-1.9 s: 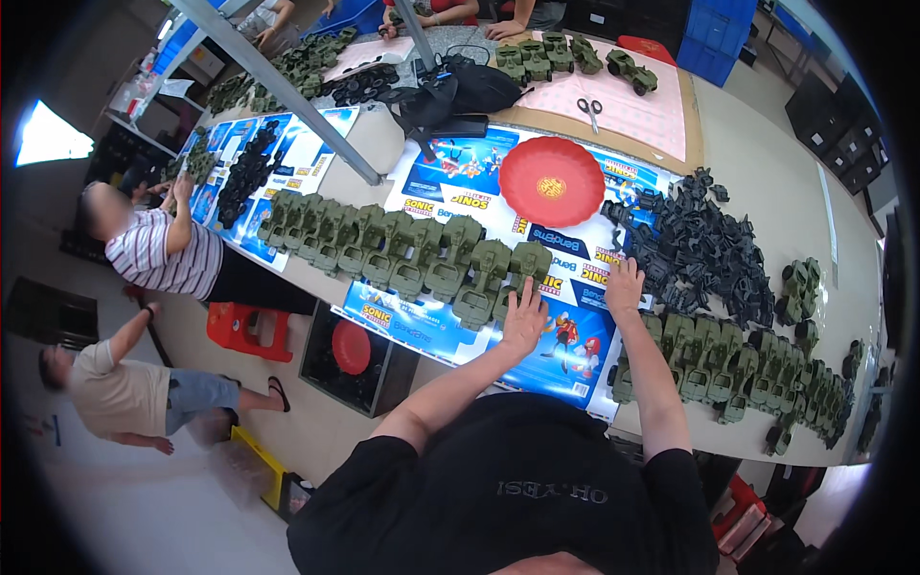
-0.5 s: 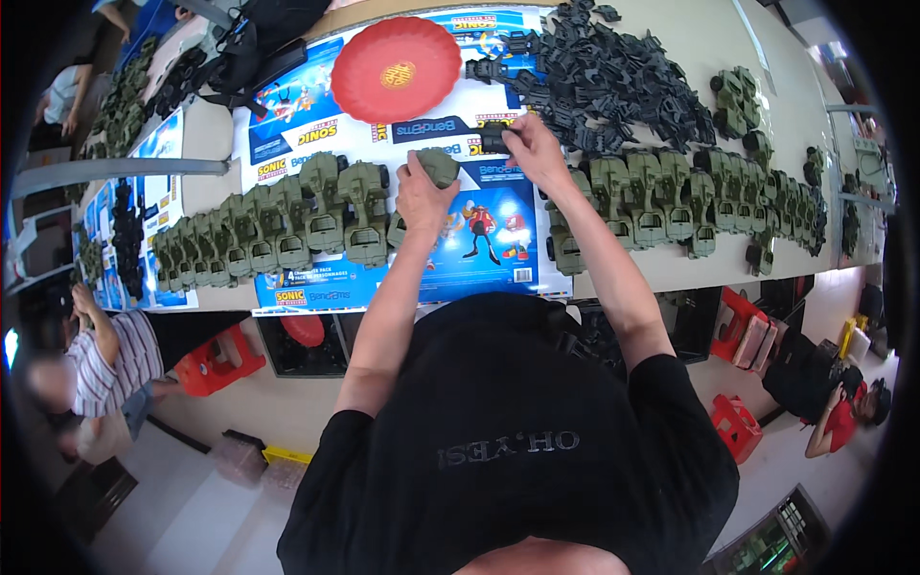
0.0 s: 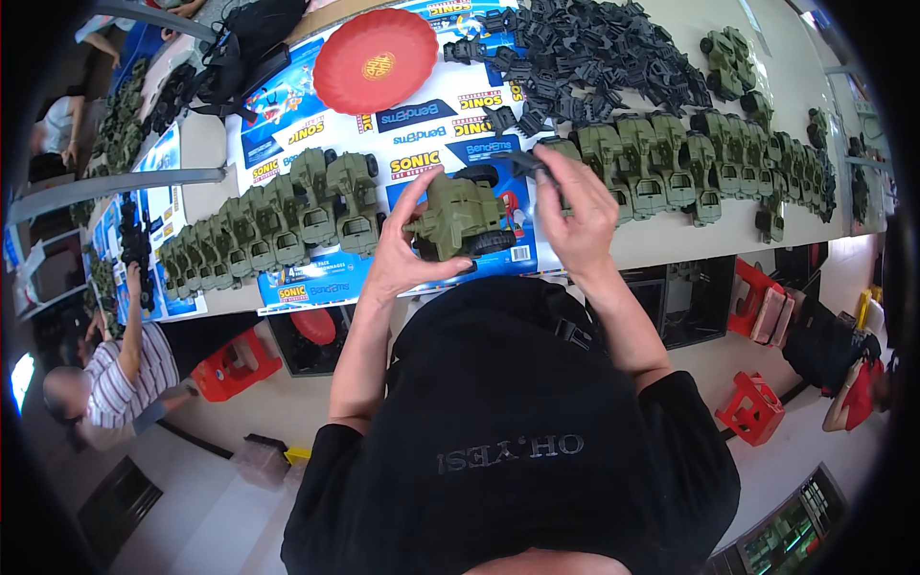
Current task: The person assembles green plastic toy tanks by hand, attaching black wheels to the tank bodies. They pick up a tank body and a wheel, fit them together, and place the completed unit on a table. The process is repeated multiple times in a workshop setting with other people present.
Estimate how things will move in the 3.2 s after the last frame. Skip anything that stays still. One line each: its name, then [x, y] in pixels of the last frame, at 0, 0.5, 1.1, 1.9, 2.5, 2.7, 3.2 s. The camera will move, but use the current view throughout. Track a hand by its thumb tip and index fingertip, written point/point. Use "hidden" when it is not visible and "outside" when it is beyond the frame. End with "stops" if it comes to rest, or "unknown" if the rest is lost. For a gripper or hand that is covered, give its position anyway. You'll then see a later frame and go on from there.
green toy vehicle: [457, 218] [457, 243] [459, 261] [466, 274] [455, 301] stops
black plastic bumper part: [526, 165] [498, 237] [508, 238] [514, 256] [511, 247] stops
left hand: [468, 266]/[438, 170] [475, 295]/[451, 189] [478, 305]/[460, 208] [491, 317]/[472, 216] [494, 307]/[483, 250] stops
right hand: [547, 175]/[543, 151] [519, 267]/[511, 221] [523, 256]/[504, 203] [533, 276]/[506, 226] [522, 248]/[506, 256] [528, 252]/[508, 248] [526, 261]/[507, 250]

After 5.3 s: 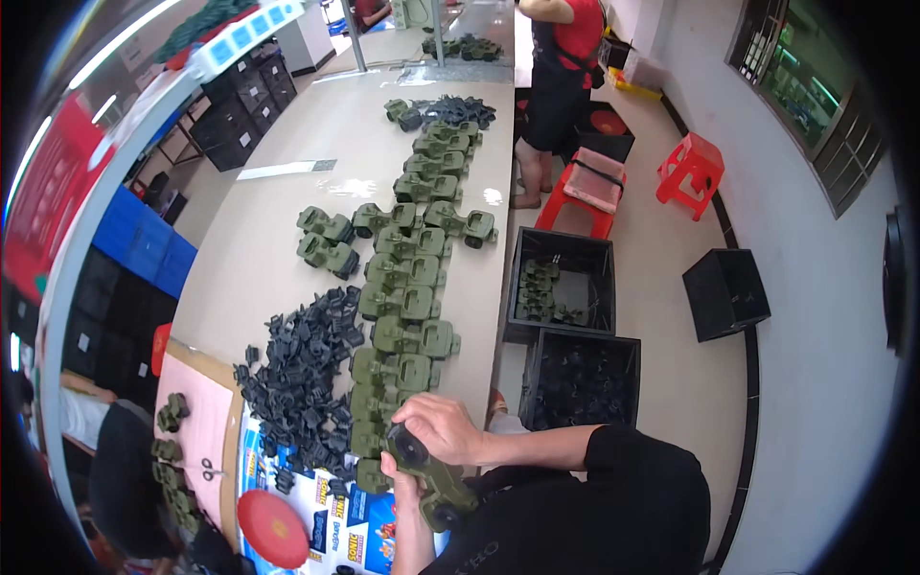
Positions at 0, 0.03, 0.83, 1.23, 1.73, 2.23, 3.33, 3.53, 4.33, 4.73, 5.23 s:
green toy vehicle: [430, 474] [429, 469] [403, 249] [365, 178] [363, 195] stops
green toy vehicle: outside outside outside outside outside outside outside [355, 573] outside [382, 569] outside
black plastic bumper part: [398, 428] [398, 420] [374, 225] hidden hidden hidden hidden hidden hidden hidden hidden
black plastic bumper part: [338, 489] [338, 489] [338, 489] [338, 489] [338, 489] [338, 489] [338, 489] [338, 489] [333, 489] [354, 492] [396, 542]
left hand: [373, 456]/[403, 432] [371, 446]/[402, 423] [377, 245]/[379, 253] [379, 311]/[370, 313] [423, 438]/[421, 436] outside [362, 560]/outside [361, 551]/[330, 569] outside outside/[366, 535] outside/[383, 541]
right hand: [407, 425]/[405, 423] [408, 407]/[404, 408] [435, 280]/[424, 232] [374, 177]/[372, 169] [391, 169]/[389, 160] [384, 296]/[377, 295] [454, 501]/[442, 493] [418, 483]/[406, 472] [341, 495]/[338, 487] [357, 486]/[347, 476] [406, 545]/[383, 535]

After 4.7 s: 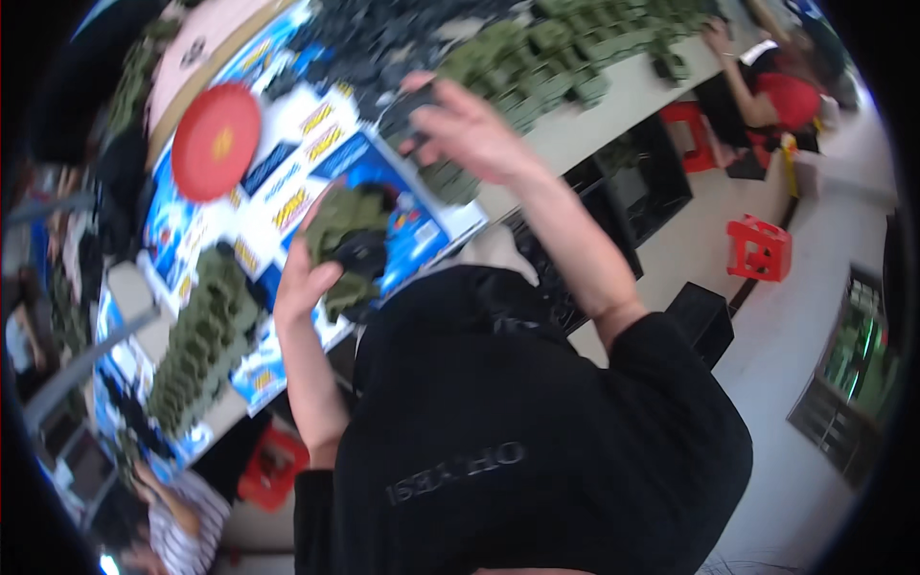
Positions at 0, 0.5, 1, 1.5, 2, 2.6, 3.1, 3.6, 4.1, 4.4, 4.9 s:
green toy vehicle: [346, 247] [382, 277] [364, 279] [372, 308] [374, 307] [384, 308] [401, 317] [401, 364] [376, 285] [407, 305] [349, 208]
black plastic bumper part: [405, 115] [416, 214] [401, 222] [397, 219] [409, 224] [418, 242] [446, 286] [459, 337] hidden hidden hidden
left hand: [341, 268]/[344, 193] [387, 302]/[374, 209] [391, 322]/[347, 226] [406, 284]/[369, 253] [403, 271]/[380, 260] [419, 291]/[372, 258] [449, 344]/[387, 264] [453, 378]/[402, 301] [407, 322]/[373, 235] [419, 334]/[389, 261] [299, 198]/[278, 184]
right hand: [419, 111]/[403, 98] [423, 228]/[397, 195] [430, 247]/[386, 200] [417, 224]/[390, 204] [427, 225]/[403, 210] [413, 201]/[413, 226] [414, 223]/[388, 262] [426, 298]/[394, 306] [361, 209]/[352, 231] [373, 264]/[362, 258] [389, 276]/[387, 185]

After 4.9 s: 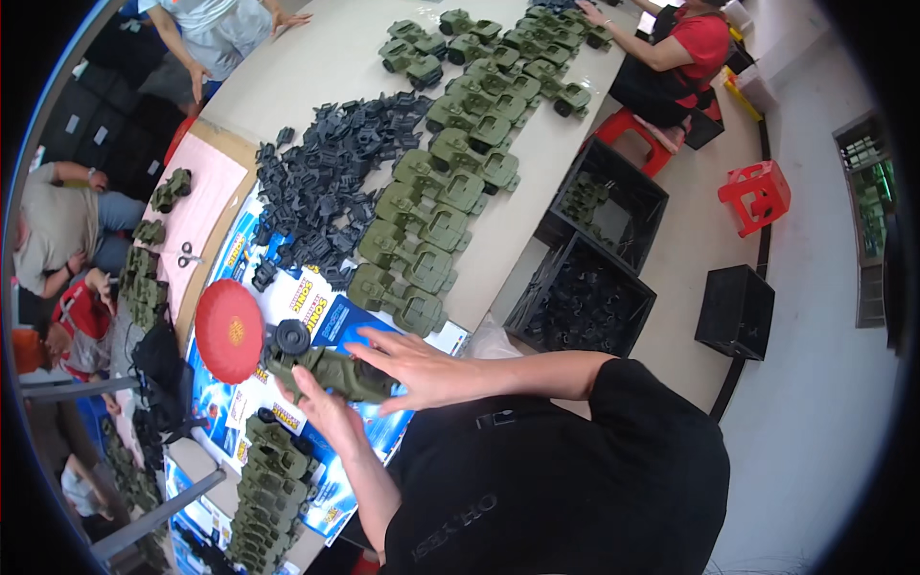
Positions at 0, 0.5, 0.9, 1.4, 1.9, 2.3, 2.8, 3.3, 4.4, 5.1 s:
green toy vehicle: [331, 371] [405, 205] [552, 134] [583, 118] [539, 15] [492, 4] [496, 13] hidden hidden hidden
green toy vehicle: [279, 444] [279, 444] [279, 444] [279, 444] [279, 444] [279, 444] [279, 444] [279, 444] [298, 420] [326, 427]
black plastic bumper part: hidden hidden hidden hidden hidden hidden hidden hidden [277, 246] [307, 388]
left hand: [298, 370]/[283, 360] [365, 214]/[345, 209] [366, 324]/[366, 322] [402, 312]/[400, 311] [422, 315]/[418, 314] [391, 348]/[386, 349] [392, 356]/[387, 364] [333, 425]/[329, 427] [313, 401]/[270, 399] [350, 455]/[296, 408]
right hand: [383, 409]/[355, 344] [426, 243]/[424, 188] [549, 147]/[554, 133] [584, 133]/[589, 121] [543, 23]/[551, 14] [498, 9]/[501, 2] [502, 2]/[504, 5] [391, 196]/[370, 190] [277, 253]/[276, 244] [336, 408]/[323, 391]

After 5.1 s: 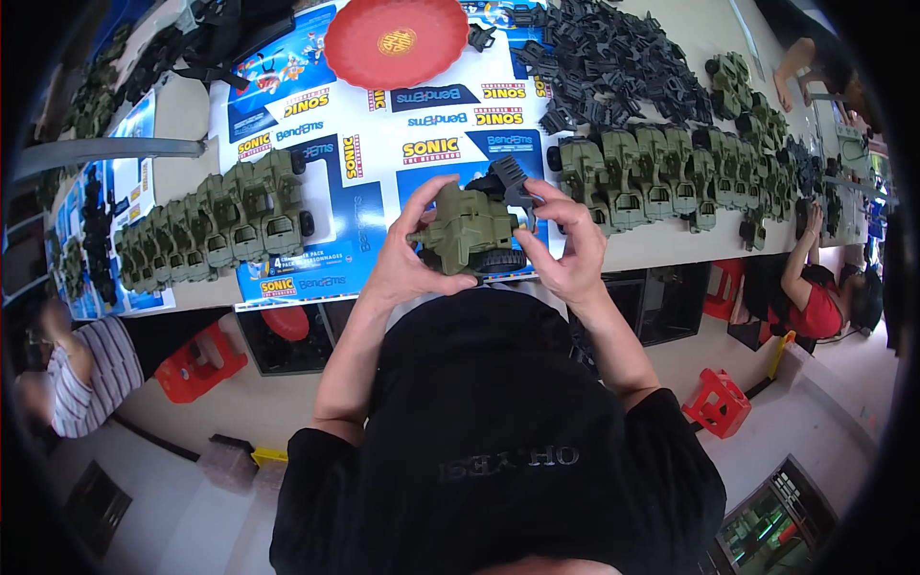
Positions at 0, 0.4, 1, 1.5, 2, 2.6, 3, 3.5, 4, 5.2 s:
green toy vehicle: [467, 230] [478, 274] [490, 280] [480, 276] [479, 278] [470, 283] [467, 299] [471, 322] [467, 350] [420, 283]
black plastic bumper part: [513, 184] [523, 237] [554, 260] [521, 268] [537, 243] [528, 244] [536, 255] [542, 306] [537, 345] hidden
left hand: [476, 285]/[454, 179] [484, 328]/[472, 220] [497, 322]/[490, 220] [487, 316]/[483, 217] [502, 313]/[471, 217] [510, 304]/[466, 224] [511, 308]/[483, 245] [512, 356]/[495, 265] [505, 387]/[502, 299] [398, 204]/[449, 223]
right hand: [515, 231]/[539, 210] [534, 275]/[536, 216] [568, 237]/[553, 250] [527, 290]/[521, 241] [559, 251]/[529, 229] [540, 253]/[520, 218] [554, 223]/[523, 224] [534, 233]/[475, 262] [513, 298]/[482, 291] [480, 179]/[441, 199]

